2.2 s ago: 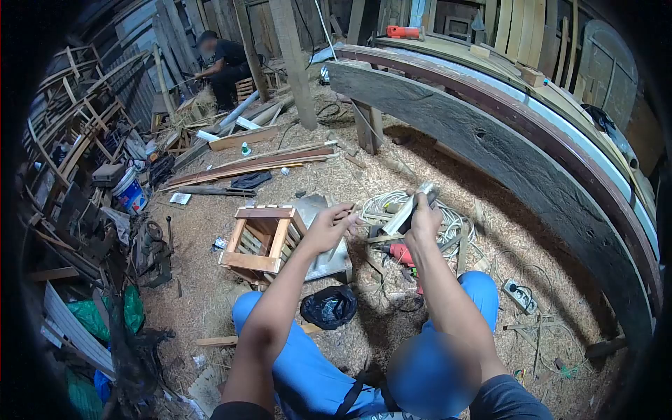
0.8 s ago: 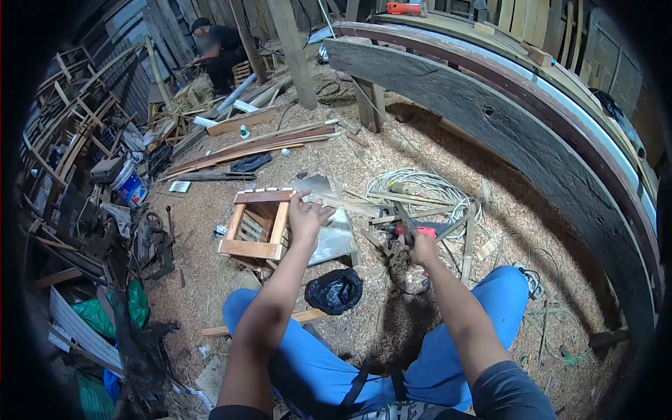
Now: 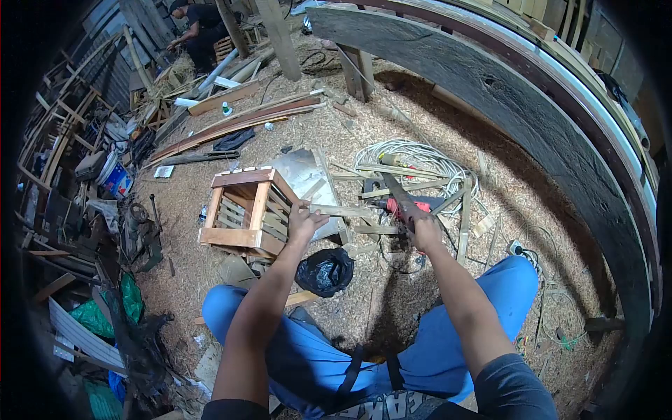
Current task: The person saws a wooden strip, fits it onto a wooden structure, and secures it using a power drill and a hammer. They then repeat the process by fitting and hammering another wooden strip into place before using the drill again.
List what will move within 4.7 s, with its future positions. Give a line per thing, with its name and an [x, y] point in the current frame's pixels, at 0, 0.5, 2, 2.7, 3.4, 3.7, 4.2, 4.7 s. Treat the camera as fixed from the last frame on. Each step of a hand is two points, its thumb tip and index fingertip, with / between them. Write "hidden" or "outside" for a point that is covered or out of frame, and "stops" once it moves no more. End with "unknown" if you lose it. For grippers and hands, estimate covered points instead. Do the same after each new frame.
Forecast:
slatted wooden crate structure: [246, 212] [246, 212] [246, 212] [238, 228] [251, 226] [263, 224] stops
pale wooden strip: [339, 211] [337, 214] [345, 214] [329, 154] [251, 185] [246, 194] [252, 193] [251, 192]
left hand: [317, 209]/[309, 200] [319, 218]/[308, 205] [319, 210]/[306, 204] [258, 183]/[250, 180] [217, 220]/[206, 214] [232, 224]/[220, 213] [231, 213]/[225, 208] [228, 212]/[223, 209]
right hand: [410, 232]/[415, 219] [403, 226]/[413, 208] [406, 207]/[404, 203] [345, 165]/[345, 152] [286, 181]/[283, 170] [278, 182]/[278, 175] [275, 173]/[283, 171] [285, 172]/[282, 166]

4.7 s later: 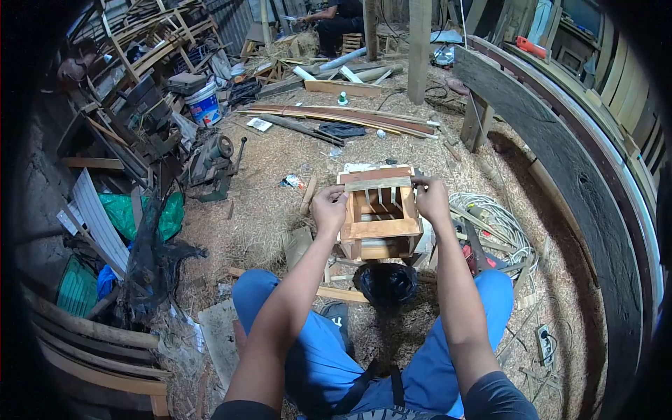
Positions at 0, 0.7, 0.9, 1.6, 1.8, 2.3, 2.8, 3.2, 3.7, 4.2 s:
left hand: [347, 190]/[342, 185] [341, 190]/[340, 187] [339, 190]/[339, 186] [343, 188]/[341, 185] [343, 189]/[341, 184] [345, 191]/[343, 185] [343, 190]/[341, 186] [359, 199]/[353, 189] [394, 213]/[378, 187] [409, 218]/[386, 183]
right hand: [416, 182]/[414, 176] [408, 186]/[411, 180] [408, 187]/[411, 179] [410, 185]/[412, 179] [409, 186]/[412, 180] [410, 184]/[412, 180] [410, 185]/[413, 181] [410, 185]/[412, 181] [415, 182]/[415, 177] [468, 192]/[463, 186]

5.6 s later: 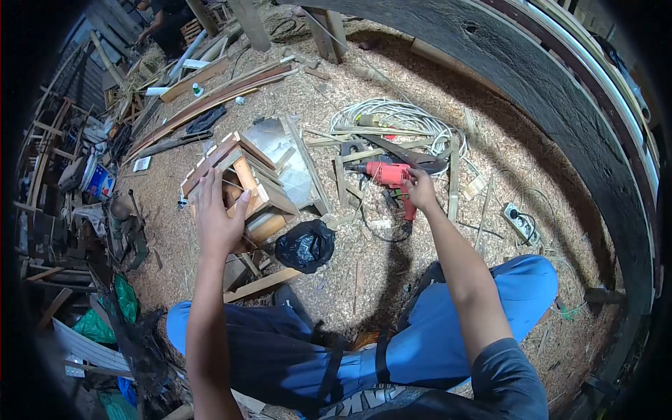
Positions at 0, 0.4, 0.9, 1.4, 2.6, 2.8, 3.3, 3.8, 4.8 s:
pale wooden strip: [218, 170] [218, 169] [217, 170] [216, 171] [203, 182] stops
red power drill: [393, 176] [392, 175] [391, 184] [383, 191] [269, 115] [163, 135] [136, 142] [130, 140] [118, 138]
right hand: [405, 179]/[408, 168] [398, 183]/[413, 165] [394, 189]/[410, 179] [381, 200]/[391, 187] [335, 107]/[327, 68] [242, 107]/[247, 65] [198, 115]/[196, 79] [193, 112]/[191, 79] [149, 128]/[179, 89]

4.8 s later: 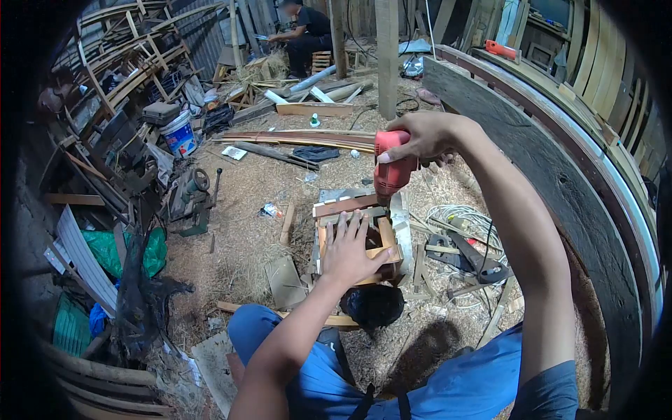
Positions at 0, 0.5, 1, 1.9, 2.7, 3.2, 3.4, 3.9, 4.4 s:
red power drill: [393, 162] [377, 167] [382, 166] stops
right hand: [381, 162]/[397, 144] [375, 162]/[382, 143] [376, 165]/[382, 148] [379, 162]/[385, 146] [376, 163]/[389, 151] [375, 166]/[384, 149] stops

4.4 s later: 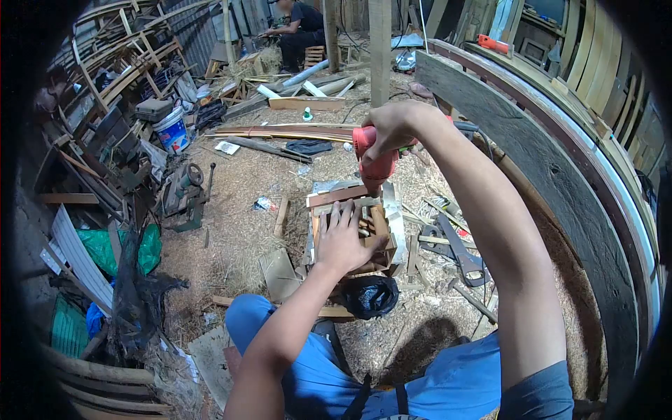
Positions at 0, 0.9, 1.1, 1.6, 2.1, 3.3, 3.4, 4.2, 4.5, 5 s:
red power drill: [376, 155] [474, 202] [475, 245] [458, 279] [449, 283] stops
right hand: [370, 157]/[377, 143] [478, 193]/[480, 190] [485, 238]/[482, 244] [466, 272]/[461, 276] [456, 277]/[457, 279] [372, 295]/[372, 292] [373, 295]/[371, 292] [374, 297]/[373, 291] [376, 292]/[377, 291] [380, 284]/[379, 283]

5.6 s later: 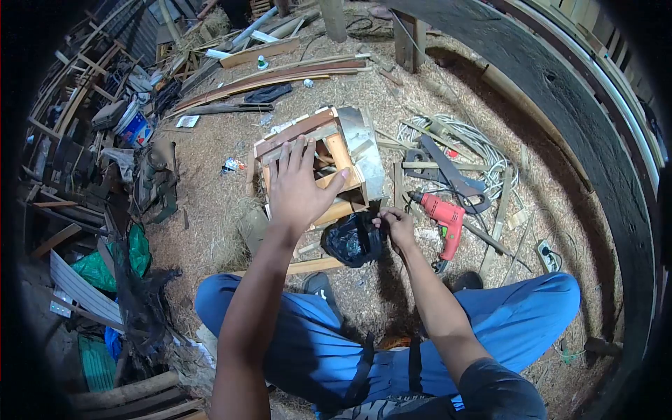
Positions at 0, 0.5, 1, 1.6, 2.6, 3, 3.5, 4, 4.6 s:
small nail: [378, 217] [393, 152] [369, 117] [342, 106] [327, 121] [326, 123] [325, 123] [326, 127] [327, 129]
left hand: [342, 171]/[309, 138] [342, 172]/[303, 137] [333, 202]/[300, 140] unknown
right hand: [383, 209]/[379, 207] [395, 149]/[391, 144] [369, 118]/[366, 106] [343, 101]/[340, 100] [327, 118]/[327, 114] [327, 119]/[326, 115] [326, 120]/[324, 115] [331, 126]/[329, 118] [331, 131]/[332, 123]

